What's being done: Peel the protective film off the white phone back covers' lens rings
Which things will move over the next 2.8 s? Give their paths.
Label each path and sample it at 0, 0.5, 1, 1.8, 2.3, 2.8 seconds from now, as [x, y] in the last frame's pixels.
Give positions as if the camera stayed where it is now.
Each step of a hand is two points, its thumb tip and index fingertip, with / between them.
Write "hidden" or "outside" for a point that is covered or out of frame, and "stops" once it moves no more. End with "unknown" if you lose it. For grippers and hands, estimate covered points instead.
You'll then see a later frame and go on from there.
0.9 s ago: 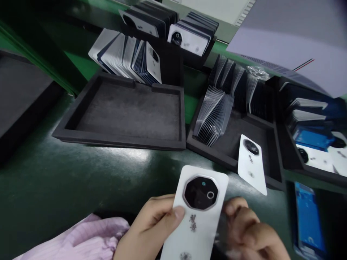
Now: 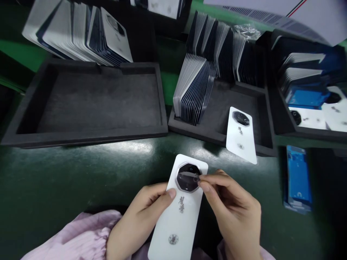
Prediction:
clear lens protective film: [190, 175] [193, 172] [191, 174] [191, 181] [191, 180] [192, 183]
left hand: [179, 187]/[179, 209] [178, 187]/[177, 209] [179, 189]/[174, 215] [181, 192]/[179, 220] [180, 191]/[177, 220] [180, 199]/[174, 228]
right hand: [199, 184]/[200, 183] [201, 181]/[201, 181] [199, 182]/[199, 179] [200, 184]/[202, 189] [201, 182]/[201, 184] [202, 177]/[213, 185]

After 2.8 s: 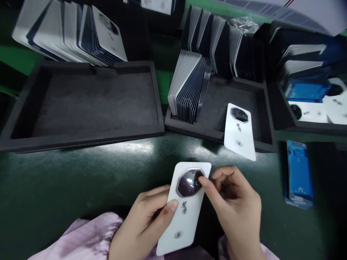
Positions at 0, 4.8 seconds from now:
white phone back cover: [183, 209] [230, 117]
right hand: [199, 176]/[211, 184] outside

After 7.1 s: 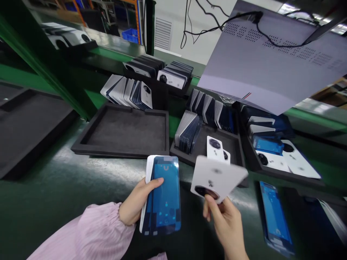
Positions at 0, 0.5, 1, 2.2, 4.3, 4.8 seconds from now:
stack of white and blue back covers: [162, 195] [162, 193] [169, 197] [164, 199] [185, 227] [171, 203]
left hand: [164, 178]/[166, 177] [163, 177]/[166, 174] [162, 181]/[170, 178] [164, 182]/[164, 179] [171, 220]/[169, 216] [165, 182]/[188, 208]
right hand: [205, 195]/[203, 202] [192, 204]/[190, 189] [175, 211]/[184, 186] [218, 192]/[213, 184] unknown

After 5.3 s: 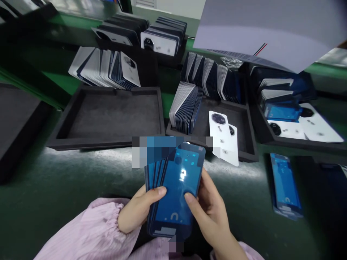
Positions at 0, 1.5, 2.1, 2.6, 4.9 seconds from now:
stack of white and blue back covers: [173, 189] [165, 175] [162, 175] [157, 174] [166, 175]
left hand: [169, 184]/[174, 181] [166, 176]/[166, 169] [165, 175]/[161, 161] [165, 178]/[166, 165] [171, 183]/[167, 172]
right hand: [186, 191]/[192, 163] [208, 175]/[207, 184] [244, 171]/[241, 182] [202, 179]/[199, 178] [217, 174]/[214, 166]

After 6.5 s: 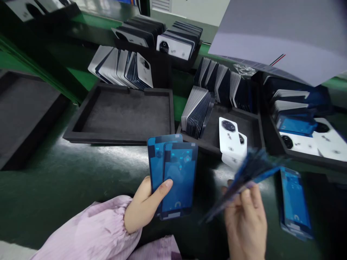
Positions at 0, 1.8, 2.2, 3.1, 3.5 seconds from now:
stack of white and blue back covers: [173, 177] [189, 214] [184, 247] [186, 182] [187, 182]
left hand: [172, 176]/[174, 178] outside/[189, 166] outside/[200, 202] [186, 179]/[183, 159] [171, 176]/[173, 157]

